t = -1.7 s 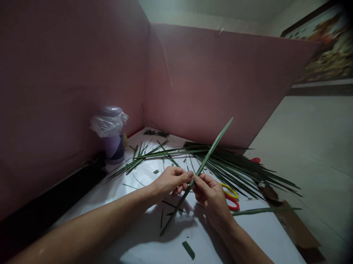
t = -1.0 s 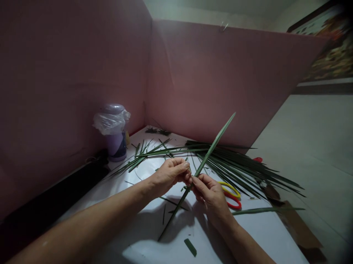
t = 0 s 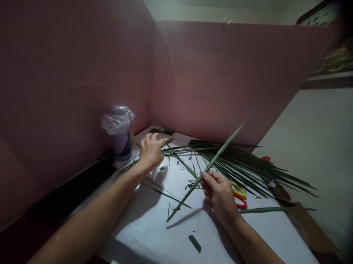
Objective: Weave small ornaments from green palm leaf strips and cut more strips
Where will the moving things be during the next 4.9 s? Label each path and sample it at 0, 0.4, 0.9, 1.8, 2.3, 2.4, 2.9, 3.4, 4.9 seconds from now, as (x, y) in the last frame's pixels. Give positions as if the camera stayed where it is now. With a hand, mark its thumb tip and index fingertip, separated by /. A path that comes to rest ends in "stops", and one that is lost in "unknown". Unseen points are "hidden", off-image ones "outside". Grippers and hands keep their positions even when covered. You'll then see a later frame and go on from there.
long green palm leaf strip: (205, 172) (205, 170) (190, 164) (184, 159) (189, 165) (191, 167) (199, 169) (205, 167) (195, 171)
left hand: (162, 151)/(169, 141) (201, 186)/(196, 188) (193, 169)/(189, 171) (184, 162)/(182, 158) (187, 169)/(187, 164) (189, 171)/(188, 164) (193, 177)/(193, 174) (192, 177)/(192, 175) (189, 177)/(190, 177)
right hand: (202, 173)/(207, 182) (201, 173)/(204, 183) (237, 154)/(231, 160) (194, 176)/(191, 176) (193, 173)/(192, 179) (195, 174)/(194, 179) (199, 172)/(198, 172) (207, 167)/(206, 166) (194, 179)/(191, 183)

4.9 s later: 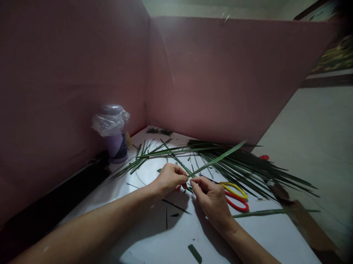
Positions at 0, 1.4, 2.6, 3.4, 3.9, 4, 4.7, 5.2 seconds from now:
long green palm leaf strip: (194, 173) (195, 174) (195, 174) (195, 174) (198, 183) (197, 184) stops
left hand: (188, 180)/(189, 180) (187, 181)/(190, 184) (187, 180)/(190, 183) (188, 179)/(189, 183) (185, 187)/(184, 188) (184, 187)/(184, 188) (180, 188)/(183, 186) (179, 189)/(182, 189)
right hand: (193, 183)/(190, 186) (194, 185)/(192, 190) (195, 183)/(194, 189) (196, 182)/(193, 187) (195, 183)/(196, 187) (194, 182)/(194, 187) (195, 181)/(190, 177) (188, 182)/(186, 184)

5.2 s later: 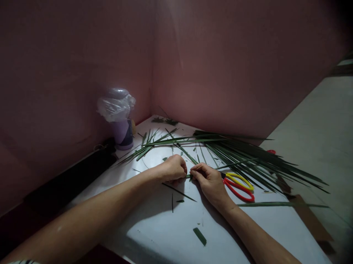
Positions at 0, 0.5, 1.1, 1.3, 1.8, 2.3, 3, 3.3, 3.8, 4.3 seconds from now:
long green palm leaf strip: (201, 173) (199, 173) (199, 173) (200, 173) (200, 172) (199, 170) (199, 170) (199, 170) (198, 169) (195, 168)
left hand: (185, 177)/(188, 177) (184, 177)/(188, 174) (185, 177)/(188, 175) (185, 177)/(186, 179) (175, 165)/(179, 167) (181, 173)/(181, 173) stops

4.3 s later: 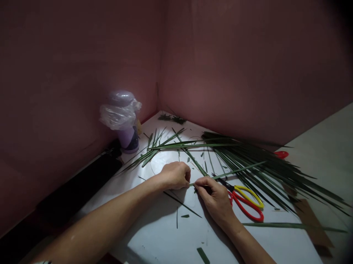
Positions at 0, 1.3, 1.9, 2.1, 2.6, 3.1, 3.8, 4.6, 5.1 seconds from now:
long green palm leaf strip: (203, 181) (201, 180) (201, 180) (201, 181) (198, 178) (198, 177) (197, 178) (202, 175) (204, 174)
left hand: (188, 185)/(188, 183) (187, 187)/(189, 185) (187, 187)/(189, 186) (187, 186)/(189, 185) (189, 183)/(189, 182) (187, 182)/(187, 183) (186, 183)/(187, 184) (187, 180)/(188, 181) (195, 178)/(194, 179)
right hand: (199, 185)/(198, 188) (199, 187)/(195, 191) (201, 186)/(197, 190) (201, 186)/(197, 191) (199, 186)/(195, 190) (200, 185)/(197, 190) (200, 186)/(196, 190) (208, 182)/(204, 183) (207, 181)/(202, 182)

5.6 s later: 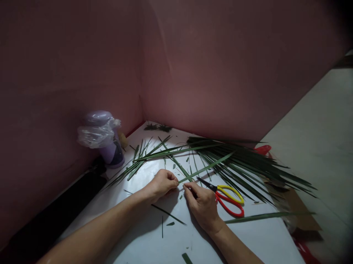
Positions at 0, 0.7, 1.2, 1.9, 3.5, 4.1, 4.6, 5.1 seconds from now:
long green palm leaf strip: (185, 179) (187, 178) (188, 181) (190, 180) (156, 155) (174, 158) (178, 164) (184, 172)
left hand: (178, 184)/(178, 185) (176, 184)/(179, 187) (179, 185)/(181, 190) (181, 185)/(181, 189) (156, 157)/(151, 160) (173, 164)/(170, 165) (177, 173)/(174, 174) (183, 182)/(180, 178)
right hand: (187, 188)/(184, 187) (187, 188)/(184, 191) (187, 187)/(184, 192) (189, 187)/(188, 191) (296, 172)/(285, 172) (216, 172)/(214, 177) (193, 184)/(190, 184) (193, 177)/(189, 175)

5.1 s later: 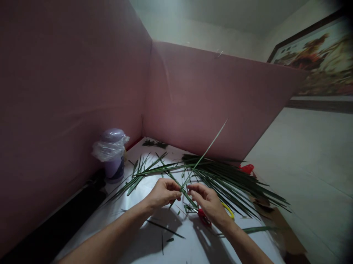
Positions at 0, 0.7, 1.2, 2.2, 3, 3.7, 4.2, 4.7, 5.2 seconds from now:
long green palm leaf strip: (184, 185) (192, 192) (194, 190) (192, 192) (194, 196) (193, 193) (189, 198) (189, 198) (186, 195)
left hand: (184, 194)/(181, 191) (188, 204)/(185, 203) (187, 207)/(183, 205) (188, 200)/(186, 203) (189, 211)/(188, 213) (191, 205)/(186, 208) (190, 201)/(184, 207) (191, 204)/(185, 208) (189, 198)/(183, 203)
right hand: (192, 190)/(188, 189) (191, 191)/(190, 195) (196, 189)/(197, 194) (191, 193)/(195, 201) (196, 188)/(199, 197) (196, 188)/(197, 195) (188, 195)/(191, 202) (188, 196)/(192, 203) (200, 188)/(199, 195)

